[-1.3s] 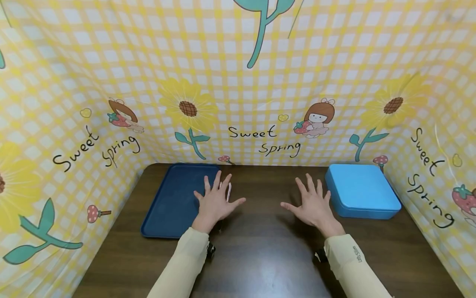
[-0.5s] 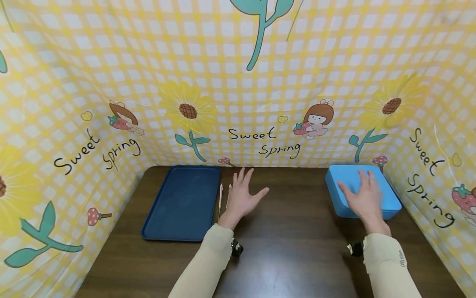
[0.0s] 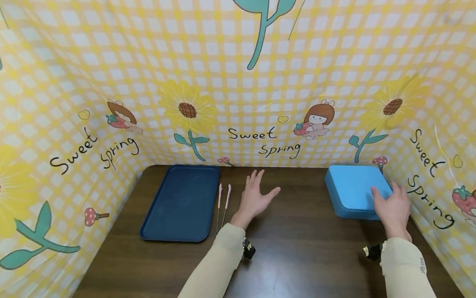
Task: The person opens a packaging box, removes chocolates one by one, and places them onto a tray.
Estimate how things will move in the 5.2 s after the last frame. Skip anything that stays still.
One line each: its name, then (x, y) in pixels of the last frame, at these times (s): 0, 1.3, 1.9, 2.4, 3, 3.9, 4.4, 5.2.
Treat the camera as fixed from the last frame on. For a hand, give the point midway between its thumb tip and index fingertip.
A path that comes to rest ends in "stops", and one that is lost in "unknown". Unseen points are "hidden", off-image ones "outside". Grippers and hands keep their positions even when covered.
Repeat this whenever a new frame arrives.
blue square chocolate box base: (358, 214) (345, 214) (318, 217) (295, 219) (274, 221) (261, 224) stops
light blue square lid: (361, 187) (347, 189) (319, 192) (296, 192) (274, 194) (263, 196) stops
left hand: (262, 177) (277, 179) (279, 184) (265, 189) (245, 192) (233, 194) (230, 197) (231, 198)
right hand: (374, 184) (362, 194) (333, 195) (309, 194) (287, 197) (274, 199) (273, 200) (281, 197)

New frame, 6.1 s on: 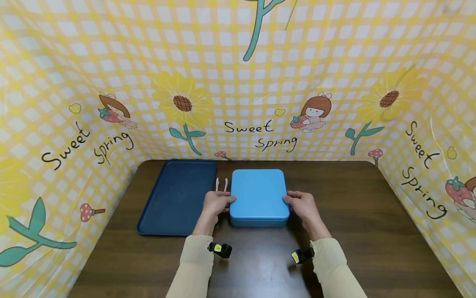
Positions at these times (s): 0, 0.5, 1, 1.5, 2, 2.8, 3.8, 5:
light blue square lid: (259, 194) (258, 193) (258, 193) (259, 193) (260, 191) (260, 185) (262, 181) (264, 175)
left hand: (225, 194) (225, 193) (225, 193) (225, 193) (225, 191) (224, 179) (224, 176) (224, 170)
right hand: (277, 194) (277, 193) (277, 192) (278, 192) (278, 190) (279, 182) (283, 178) (285, 175)

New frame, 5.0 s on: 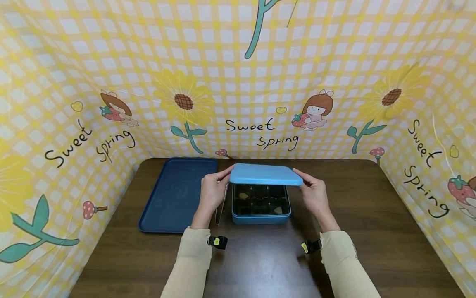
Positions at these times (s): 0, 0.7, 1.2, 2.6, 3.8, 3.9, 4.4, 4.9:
light blue square lid: (265, 174) (265, 169) (263, 172) (261, 178) (292, 172) (299, 173) (321, 179) (324, 191)
left hand: (225, 169) (225, 170) (225, 173) (223, 177) (260, 175) (266, 176) (291, 181) (302, 192)
right hand: (286, 174) (285, 172) (286, 172) (282, 174) (315, 173) (321, 173) (345, 179) (346, 189)

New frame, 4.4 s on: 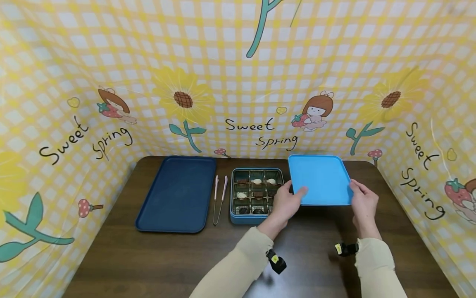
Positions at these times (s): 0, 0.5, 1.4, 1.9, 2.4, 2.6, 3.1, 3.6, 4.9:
light blue square lid: (320, 180) (323, 192) (320, 198) stops
pink-tipped metal tongs: (219, 199) (219, 199) (219, 199) (219, 199) (219, 199) (219, 199) (219, 199) (223, 194) (228, 178)
left hand: (291, 182) (301, 192) (300, 198) (287, 178) (245, 158) (229, 159) (211, 182) (213, 193) (210, 178)
right hand: (343, 180) (345, 190) (338, 197) (330, 181) (303, 171) (291, 173) (276, 182) stops

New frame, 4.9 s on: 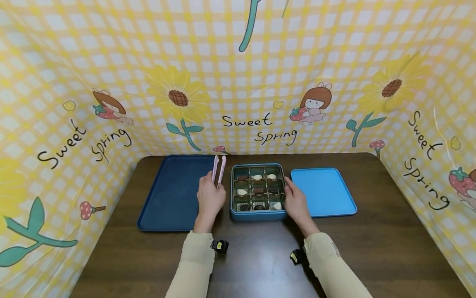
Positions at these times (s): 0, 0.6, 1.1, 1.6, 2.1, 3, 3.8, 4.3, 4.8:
pink-tipped metal tongs: (217, 178) (225, 173) (233, 175) (231, 168) (232, 168) (232, 173) (228, 168) (213, 165) (198, 167)
brown rectangular chocolate: (242, 178) (242, 178) (242, 178) hidden hidden (243, 173) (240, 164) (225, 159) (207, 161)
left hand: (209, 176) (221, 172) (225, 180) (231, 174) (230, 176) (224, 177) (220, 169) (204, 168) (189, 172)

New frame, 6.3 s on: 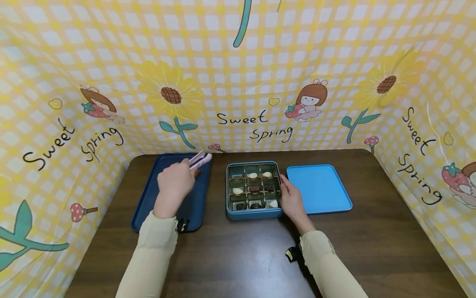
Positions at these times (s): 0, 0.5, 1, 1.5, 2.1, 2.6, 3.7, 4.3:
pink-tipped metal tongs: (194, 164) (232, 171) (240, 174) (245, 171) (242, 171) (243, 172) (244, 166) (234, 168)
white oval chocolate: (252, 175) (252, 175) (252, 175) (252, 175) (253, 175) (254, 175) (254, 165) (247, 165)
left hand: (185, 165) (223, 172) (228, 178) (235, 175) (238, 176) (236, 177) (233, 169) (226, 169)

